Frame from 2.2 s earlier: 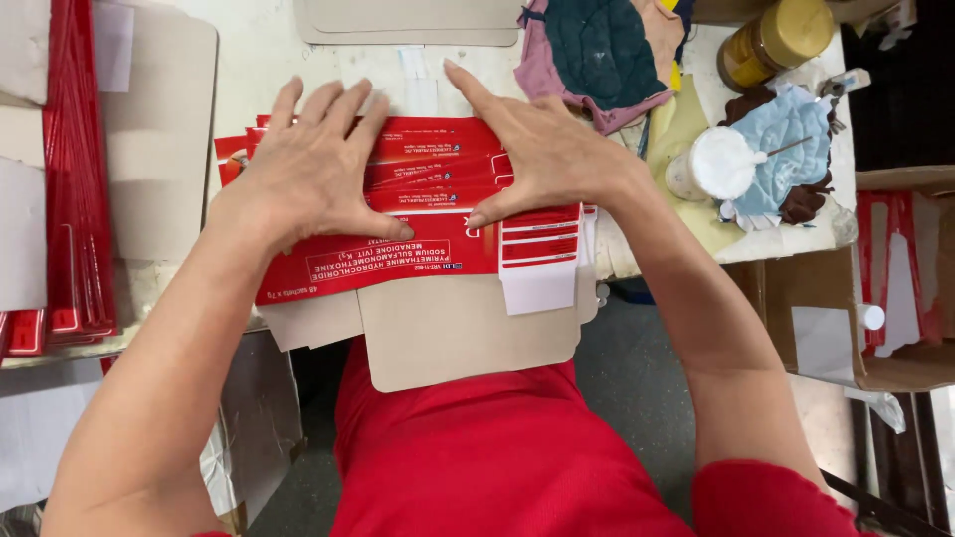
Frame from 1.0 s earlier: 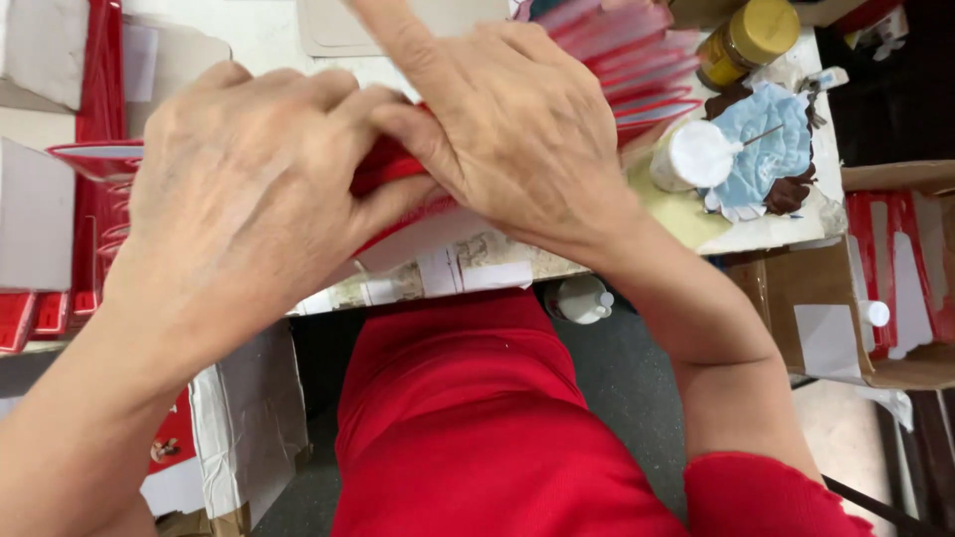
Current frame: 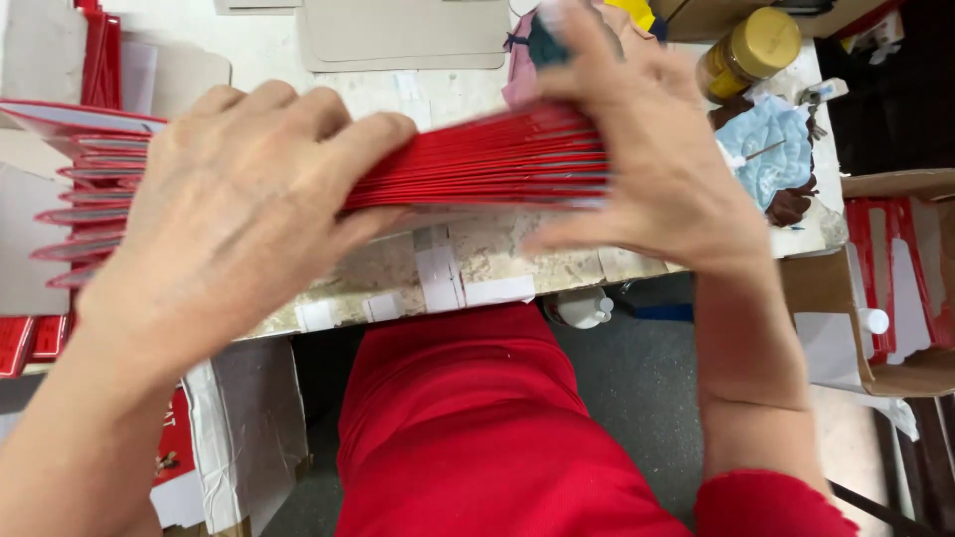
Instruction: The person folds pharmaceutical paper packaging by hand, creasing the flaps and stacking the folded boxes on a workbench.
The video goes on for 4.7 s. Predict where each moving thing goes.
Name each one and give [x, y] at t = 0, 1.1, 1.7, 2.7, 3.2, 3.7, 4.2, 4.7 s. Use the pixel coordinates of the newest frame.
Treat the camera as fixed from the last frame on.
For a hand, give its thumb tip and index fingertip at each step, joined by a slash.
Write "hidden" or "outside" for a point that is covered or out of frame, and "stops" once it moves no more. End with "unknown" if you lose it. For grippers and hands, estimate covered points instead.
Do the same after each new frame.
stack of flat red cartons: [395, 172] [354, 185] [355, 202] [570, 40] [511, 90] [458, 135] [452, 175] [460, 183]
pink, teal and yellow patchwork rag: [552, 45] [552, 45] [552, 45] [552, 45] [644, 35] [525, 63] [158, 150] [177, 170]
left hand: [396, 221]/[383, 118] [231, 324]/[162, 93] [221, 274]/[151, 183] [15, 5]/outside [569, 19]/[566, 22] unknown
right hand: [518, 228]/outside [551, 227]/[539, 8] [538, 220]/[555, 7] unknown

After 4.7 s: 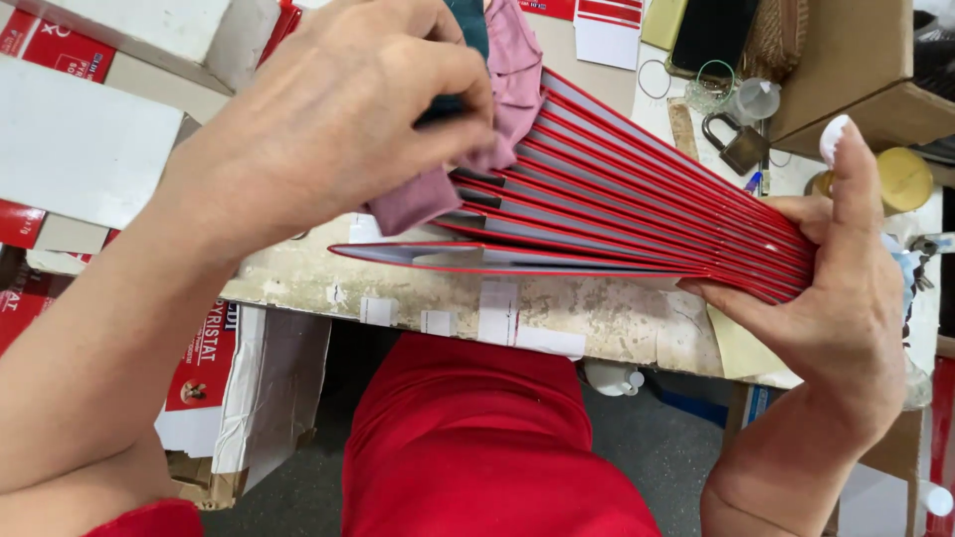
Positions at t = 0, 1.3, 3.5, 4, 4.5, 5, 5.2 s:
stack of flat red cartons: [589, 201] [573, 175] [581, 205] [581, 210] [588, 200] [582, 139] [646, 106]
pink, teal and yellow patchwork rag: [463, 104] [295, 97] [464, 83] [467, 89] [391, 99] [369, 387] [500, 256]
left hand: [498, 124]/[472, 108] [369, 39]/[357, 10] [487, 44]/[489, 28] [487, 92]/[478, 61] [421, 73]/[411, 47] [402, 313]/[408, 290] [509, 259]/[519, 243]
right hand: [691, 282]/[863, 135] [691, 262]/[829, 109] [685, 276]/[826, 125] [687, 272]/[820, 122] [697, 271]/[842, 135] [692, 222]/[896, 114] [782, 182]/outside

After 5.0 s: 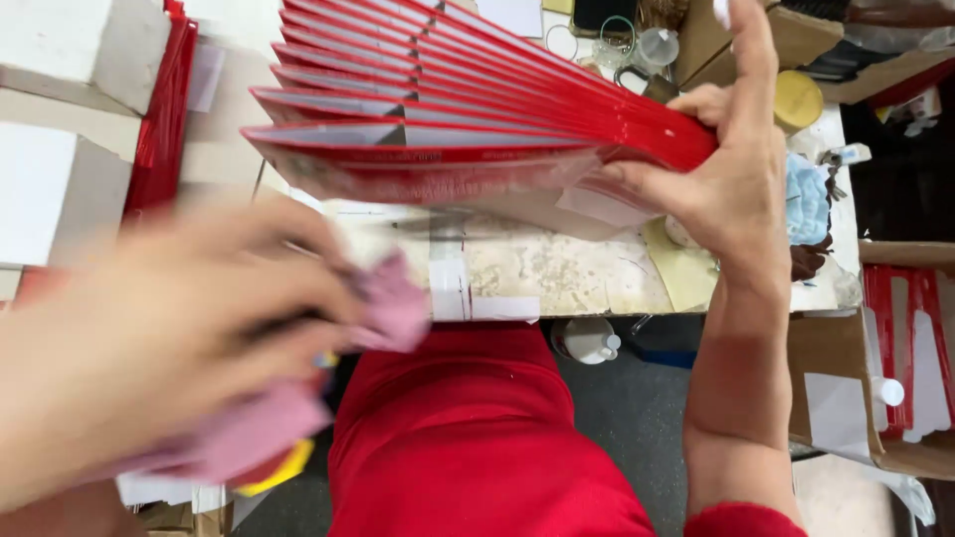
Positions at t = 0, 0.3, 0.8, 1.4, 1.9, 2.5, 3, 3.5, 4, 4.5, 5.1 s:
stack of flat red cartons: [477, 104] [529, 60] [380, 112] [302, 109] [294, 149] [284, 176] [275, 185] [271, 190] [287, 190] [301, 182] [312, 183]
pink, teal and yellow patchwork rag: [291, 380] [421, 234] [407, 210] [410, 207] [660, 107] [564, 84] [533, 124] [550, 136] [564, 134] [568, 150] [600, 152]
left hand: [312, 301]/[316, 279] [431, 235]/[440, 219] [383, 167]/[353, 36] [264, 208]/[217, 86] [343, 228]/[383, 88] [363, 263]/[403, 111] [364, 264]/[399, 130] [338, 249]/[388, 133] [319, 244]/[382, 133] [340, 259]/[388, 132] [351, 254]/[388, 130]
right hand: [604, 166]/[746, 19] [676, 110]/outside [524, 146]/[563, 54] [453, 171]/[461, 146] [700, 44]/outside [513, 27]/outside [470, 118]/[403, 6] [474, 110]/outside [483, 101]/outside [511, 81]/outside [574, 76]/outside

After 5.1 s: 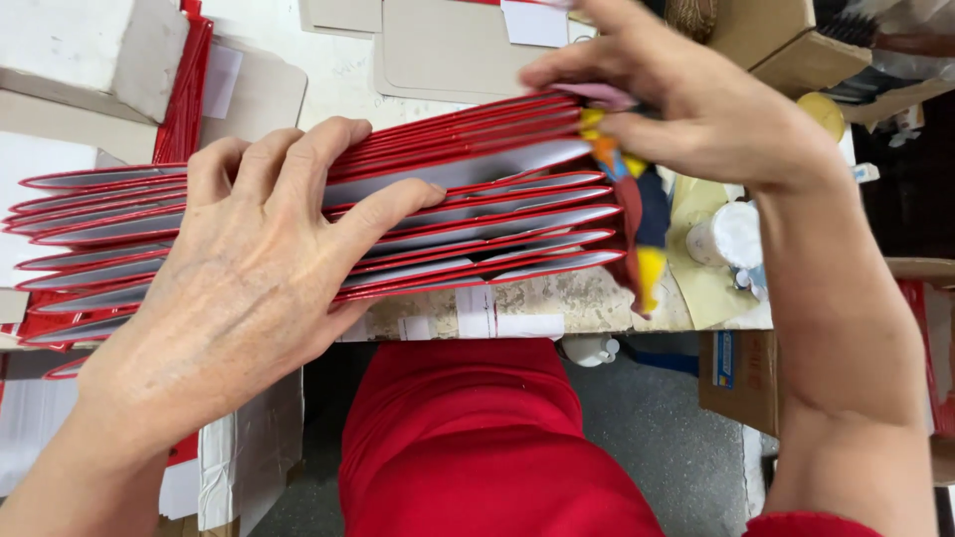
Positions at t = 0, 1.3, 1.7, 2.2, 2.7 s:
stack of flat red cartons: [336, 224] [380, 207] [341, 216] [376, 247] [372, 259]
pink, teal and yellow patchwork rag: [627, 186] [562, 248] stops
left hand: [371, 295]/[423, 177] [303, 365]/[277, 126] [218, 334]/outside [243, 328]/[151, 259] [255, 377]/outside
right hand: [613, 117]/outside [549, 250]/[617, 51] [555, 263]/[608, 43] [545, 237]/[605, 62] [563, 255]/[602, 80]

